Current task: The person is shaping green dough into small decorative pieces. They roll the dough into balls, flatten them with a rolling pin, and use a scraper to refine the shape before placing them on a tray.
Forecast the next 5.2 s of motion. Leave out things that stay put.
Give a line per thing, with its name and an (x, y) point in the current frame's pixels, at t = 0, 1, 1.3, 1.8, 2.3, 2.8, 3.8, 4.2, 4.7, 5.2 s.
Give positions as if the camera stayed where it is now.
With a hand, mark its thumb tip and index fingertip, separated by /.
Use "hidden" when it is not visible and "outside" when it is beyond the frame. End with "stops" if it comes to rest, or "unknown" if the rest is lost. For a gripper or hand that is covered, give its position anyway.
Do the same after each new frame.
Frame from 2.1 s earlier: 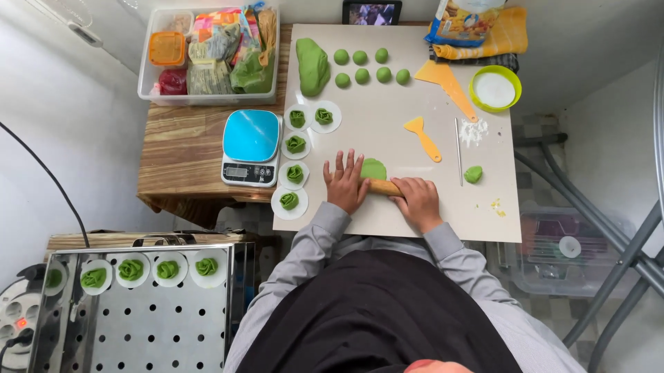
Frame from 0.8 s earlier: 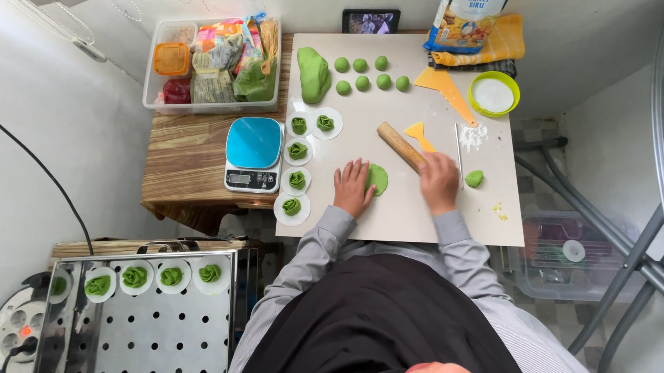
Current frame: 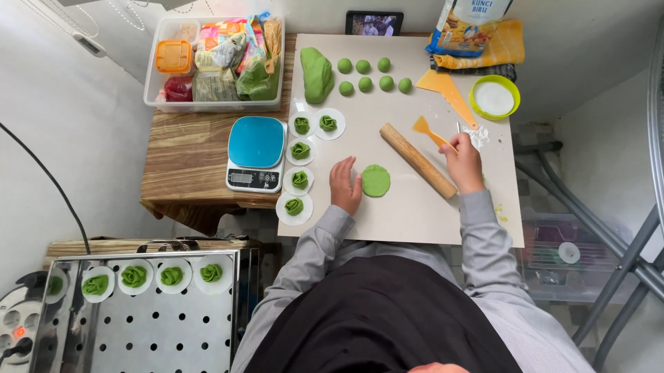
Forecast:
small yellow scraper: (434, 136) (399, 188) (394, 183) (399, 177) (398, 187) (415, 201) (408, 202) stops
left hand: (359, 175)/(354, 157) (386, 201)/(381, 169) (376, 193)/(378, 166) (373, 189)/(380, 168) (367, 183)/(374, 172) (370, 177)/(363, 160) (373, 186)/(366, 162) (361, 186)/(350, 162) (367, 198)/(358, 172) (379, 200)/(363, 171)
right hand: (443, 146)/(451, 145) (396, 186)/(393, 181) (393, 181)/(388, 176) (401, 175)/(397, 170) (411, 181)/(403, 168) (429, 200)/(428, 195) (422, 203)/(421, 200) stops

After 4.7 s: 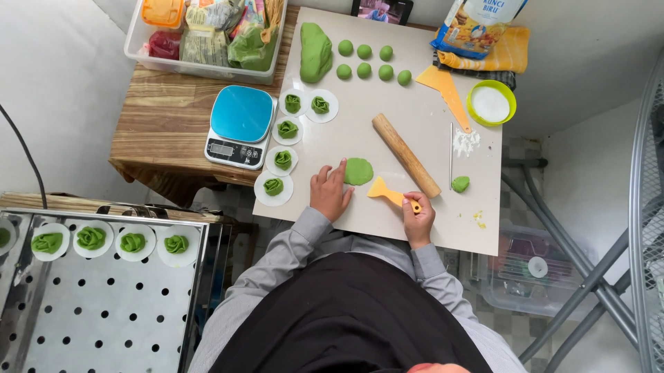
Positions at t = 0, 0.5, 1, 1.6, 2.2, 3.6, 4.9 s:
left hand: (351, 188)/(345, 160) (362, 192)/(350, 160) (360, 193)/(348, 161) (361, 201)/(347, 167) (364, 210)/(354, 176) (374, 205)/(359, 170) (372, 201)/(358, 166)

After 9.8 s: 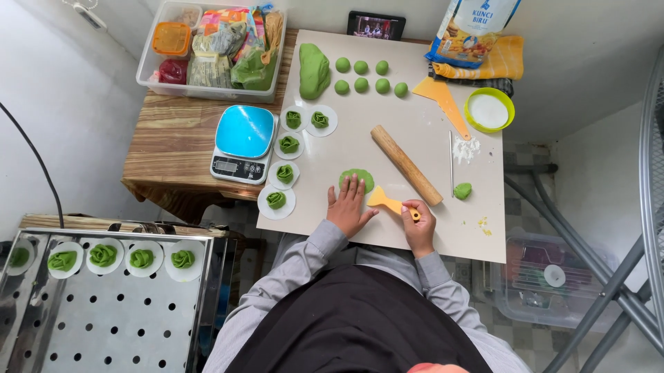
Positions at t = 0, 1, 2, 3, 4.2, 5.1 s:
left hand: (379, 211)/(363, 182) (381, 214)/(363, 182) (383, 209)/(362, 181) (382, 203)/(360, 176) (384, 200)/(366, 173) (385, 196)/(368, 173)

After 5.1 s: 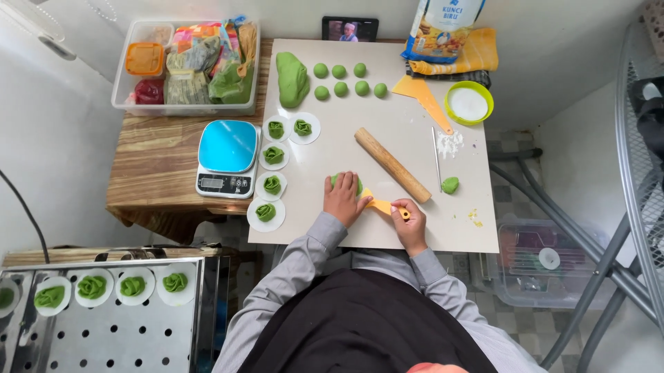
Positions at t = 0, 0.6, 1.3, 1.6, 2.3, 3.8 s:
left hand: (373, 197)/(355, 175) (377, 201)/(356, 175) (380, 210)/(360, 180) (379, 209)/(358, 183) (379, 219)/(359, 189) (370, 221)/(353, 196)

